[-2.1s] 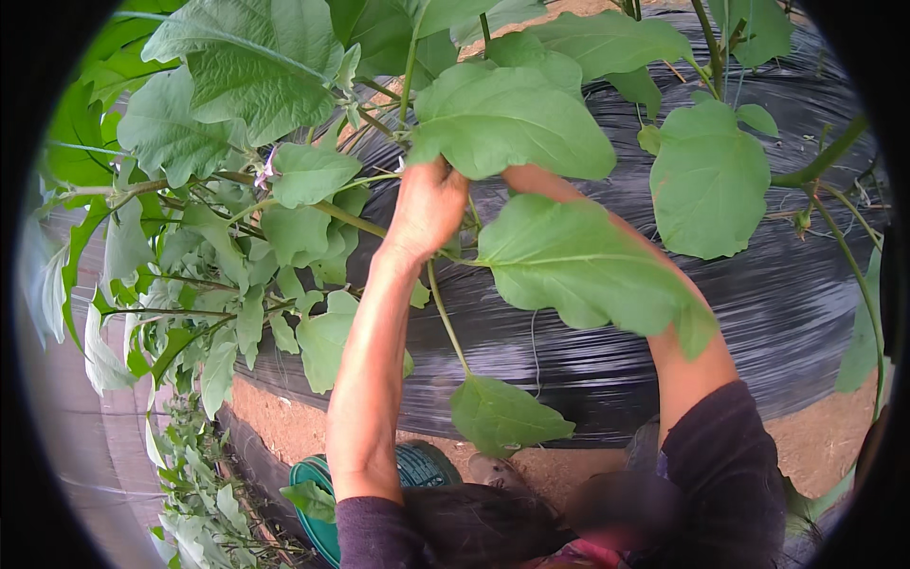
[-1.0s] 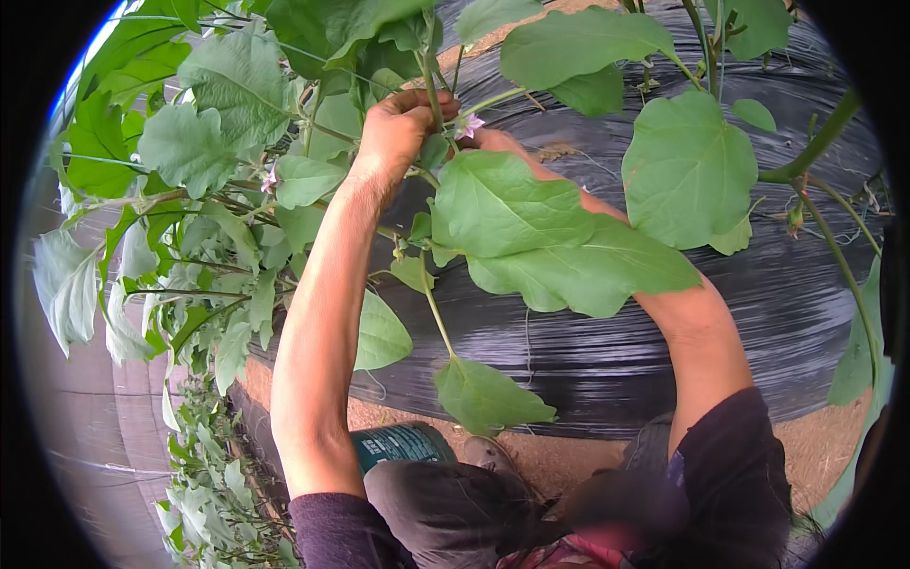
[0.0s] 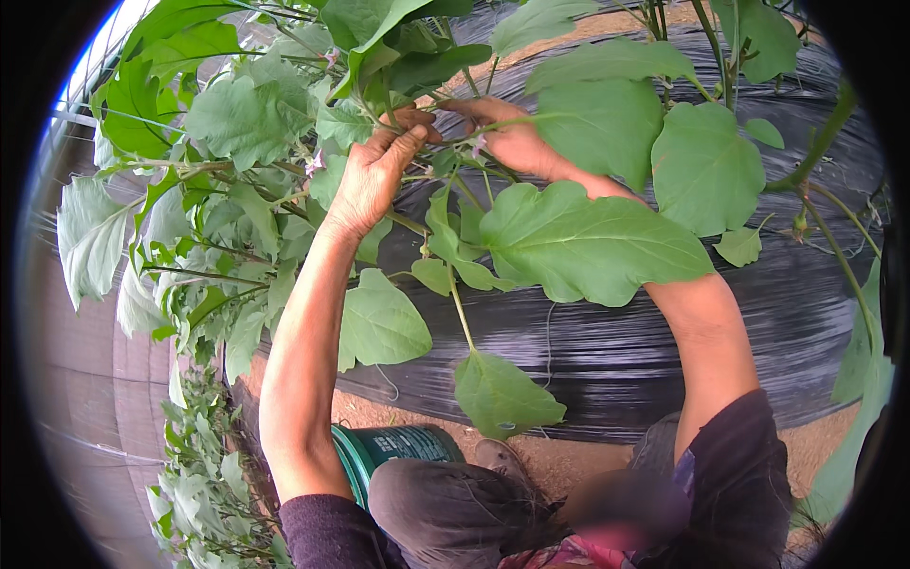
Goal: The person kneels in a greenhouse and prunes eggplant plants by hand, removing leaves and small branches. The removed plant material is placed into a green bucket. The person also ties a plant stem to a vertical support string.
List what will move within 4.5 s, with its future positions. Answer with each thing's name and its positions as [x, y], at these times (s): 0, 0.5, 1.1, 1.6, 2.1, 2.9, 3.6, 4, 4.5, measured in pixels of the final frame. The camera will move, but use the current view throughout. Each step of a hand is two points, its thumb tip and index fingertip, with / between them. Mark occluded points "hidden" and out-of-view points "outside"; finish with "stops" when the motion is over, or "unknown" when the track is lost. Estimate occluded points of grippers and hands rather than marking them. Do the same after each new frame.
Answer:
left hand: [420, 130]/[433, 133] [421, 146]/[429, 146] [399, 140]/[410, 145] [411, 175]/[424, 169] [408, 128]/[403, 134] [407, 98]/[411, 81] [488, 256]/[482, 228] [482, 279]/[486, 246] [481, 291]/[485, 255]
right hand: [468, 132]/[442, 105] [383, 97]/[376, 87] [354, 81]/[377, 87] [380, 30]/[381, 7] [315, 17]/[348, 32] [376, 63]/[403, 33] [393, 210]/[403, 192] [510, 221]/[513, 213] [418, 161]/[423, 148]

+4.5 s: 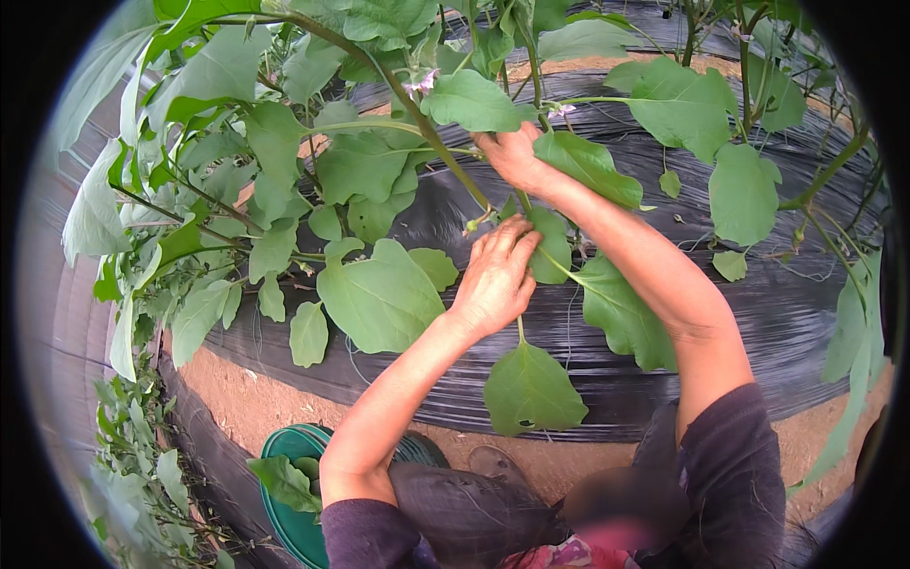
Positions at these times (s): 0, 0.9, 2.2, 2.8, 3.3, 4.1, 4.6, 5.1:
leafy eggplant branch with flower: [398, 156] [398, 156] [398, 156] [376, 210] [452, 247] [539, 315] [306, 419] [301, 544]
left hand: [524, 273]/[536, 235] [526, 290]/[548, 243] [553, 317]/[579, 270] [535, 304]/[558, 261] [576, 315]/[608, 278] [605, 477]/[621, 420] [177, 448]/[200, 438] [356, 488]/[372, 491]
right hand: [475, 130]/[479, 119] [515, 166]/[525, 163] [524, 195]/[535, 199] [508, 187]/[512, 189] [616, 243]/[614, 232] [649, 436]/[669, 452] [579, 296]/[582, 305] [554, 213]/[552, 215]

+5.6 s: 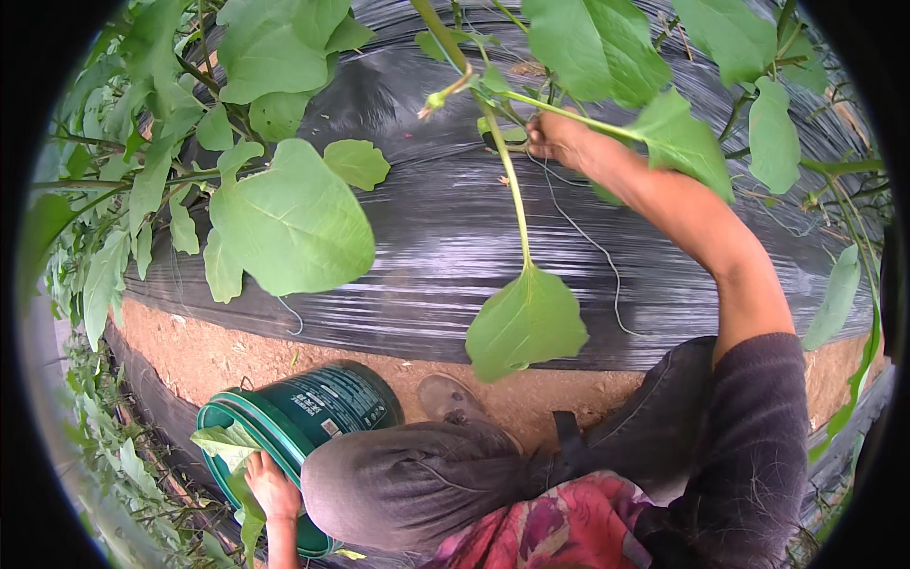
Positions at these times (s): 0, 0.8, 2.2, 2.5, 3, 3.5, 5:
green plastic bucket: [299, 438] [299, 438] [299, 438] [284, 445] [292, 447] [274, 418] [216, 400]
leafy eggplant branch with flower: [237, 469] [257, 499] [246, 485] [249, 486] [250, 487] [226, 433] [168, 418]
left hand: [287, 464]/[280, 458] [350, 445]/[346, 440] [281, 464]/[268, 453] [266, 524]/[248, 528] [276, 523]/[272, 522] [218, 497]/[224, 486] [337, 440]/[322, 443]
right hand: [534, 106]/[526, 115] [587, 98]/[564, 87] [513, 107]/[517, 115] [495, 82]/[500, 88] [520, 77]/[530, 67] [536, 137]/[535, 142] [259, 142]/[254, 135]

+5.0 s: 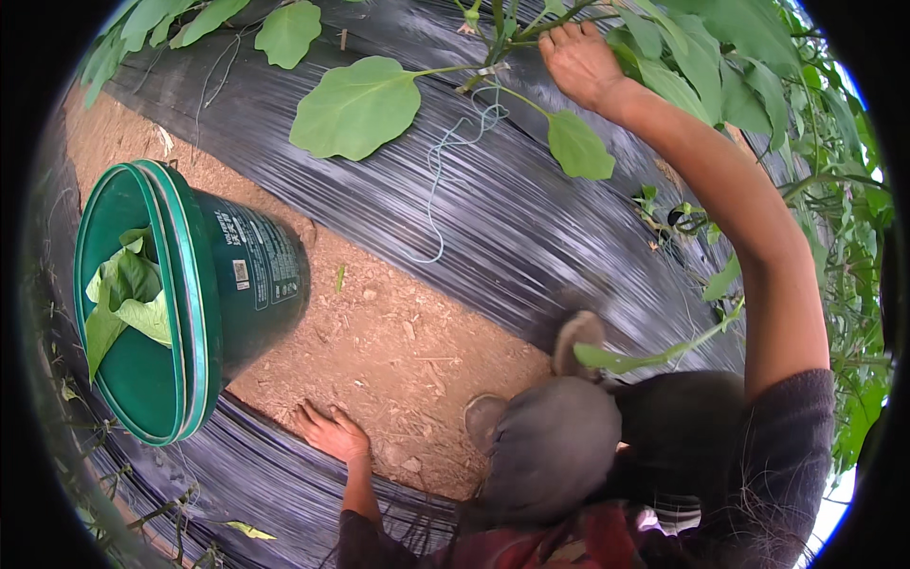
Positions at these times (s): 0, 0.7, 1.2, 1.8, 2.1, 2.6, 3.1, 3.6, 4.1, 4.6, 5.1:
small eggplant leaf with stalk: [579, 145] [571, 160] [594, 156] [575, 162] [532, 164] [522, 139] [558, 172] [568, 182] [584, 168] stops
large eggplant leaf with stalk: [355, 108] [355, 108] [355, 108] [355, 108] [351, 122] [376, 146] [459, 192] [454, 195] [541, 252] [515, 384] [404, 412]
right hand: [557, 56]/[553, 44] [497, 99]/[499, 93] [544, 59]/[556, 46] [487, 109]/[496, 114] [458, 63]/[467, 80] [473, 116]/[478, 115] [471, 69]/[493, 43] [478, 105]/[477, 96] [412, 219]/[398, 204] [398, 386]/[368, 341] [487, 145]/[490, 141]

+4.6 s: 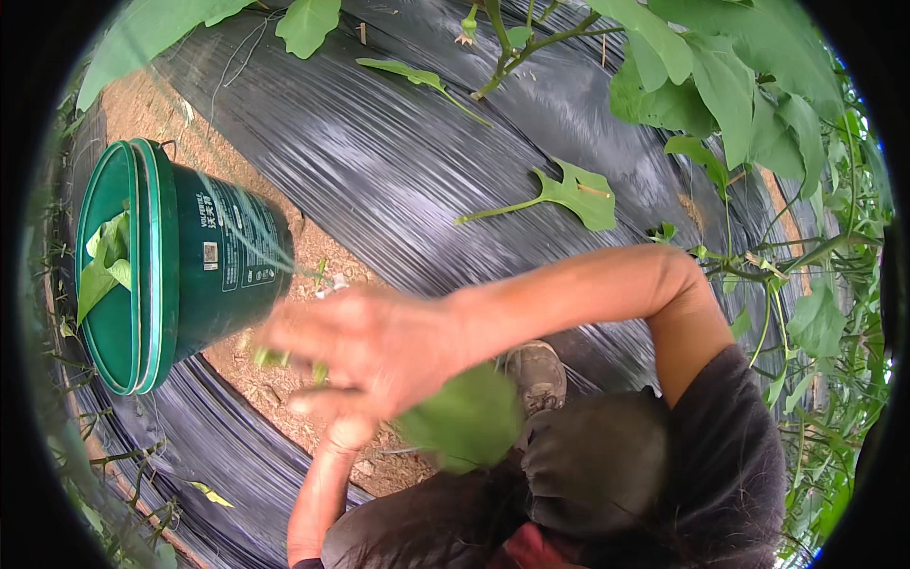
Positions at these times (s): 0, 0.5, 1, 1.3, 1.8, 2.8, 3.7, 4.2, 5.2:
small eggplant leaf with stalk: [576, 195] [575, 192] [534, 186] [531, 178] [304, 297] [357, 338] [217, 411] hidden hidden
large eggplant leaf with stalk: [462, 417] [363, 419] [369, 413] [371, 401] [448, 375] [427, 409] [336, 451] [42, 371] [100, 308]
small leafy shoot: [412, 75] [412, 75] [399, 72] [403, 68] [256, 126] [330, 279] [220, 385] hidden hidden
white plastic plant clip: [330, 283] [330, 283] [330, 283] [330, 283] [330, 283] [330, 283] [446, 147] [516, 130] [502, 140]
teal support string: [263, 256] [263, 256] [263, 256] [263, 256] [263, 256] [290, 192] [395, 231] [468, 169] [451, 148]
left hand: [374, 367]/[373, 338] [318, 364]/[323, 363] [355, 348]/[351, 342] [345, 338]/[345, 334] [325, 304]/[351, 292] [366, 325]/[376, 315] [265, 444]/[264, 425] unknown
right hand: [304, 403]/[278, 354] [474, 154]/[480, 150] [434, 104]/[439, 104] [434, 95]/[440, 97] [324, 171]/[304, 164] [396, 366]/[411, 346] [454, 91]/[462, 97] [506, 94]/[511, 108] [461, 155]/[477, 154]

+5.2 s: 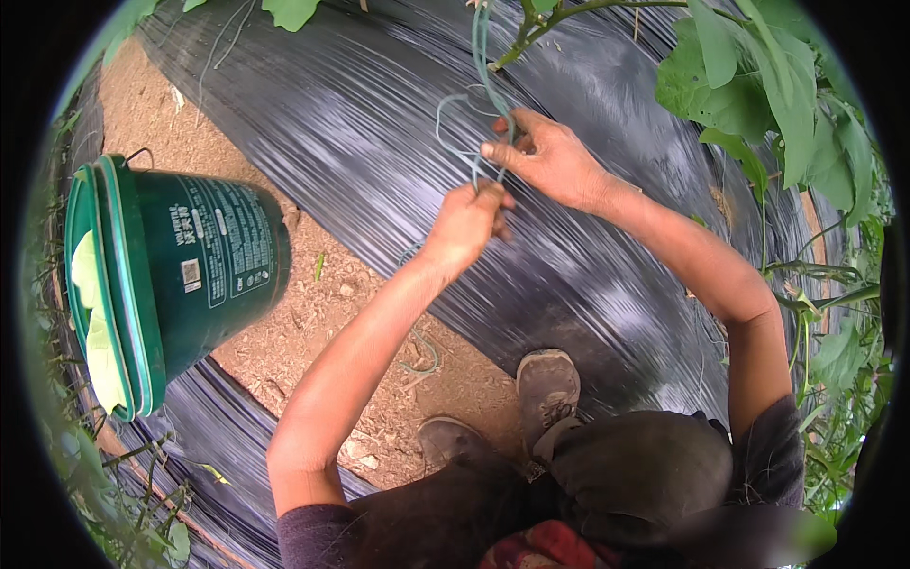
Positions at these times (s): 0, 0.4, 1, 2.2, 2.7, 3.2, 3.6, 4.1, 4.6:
white plastic plant clip: [536, 126] [529, 134] [505, 118] [526, 81] [524, 74] [517, 59] [519, 58] [516, 60] [519, 52]
teal support string: [476, 135] [480, 115] [477, 107] [495, 113] [463, 126] [513, 158] [513, 156] [538, 145] [550, 157]
left hand: [499, 185]/[511, 210] [509, 143]/[515, 158] [505, 142]/[510, 153] [493, 133]/[504, 148] [401, 149]/[423, 148] [431, 175]/[418, 174] [499, 88]/[491, 76] [516, 86]/[513, 84] [525, 104]/[516, 101]
right hand: [488, 143]/[507, 140] [515, 113]/[542, 130] [525, 127]/[530, 111] [528, 94]/[547, 102] [526, 92]/[544, 95] [518, 78]/[538, 79] [517, 75]/[537, 78] [519, 71]/[535, 84] [529, 64]/[544, 67]

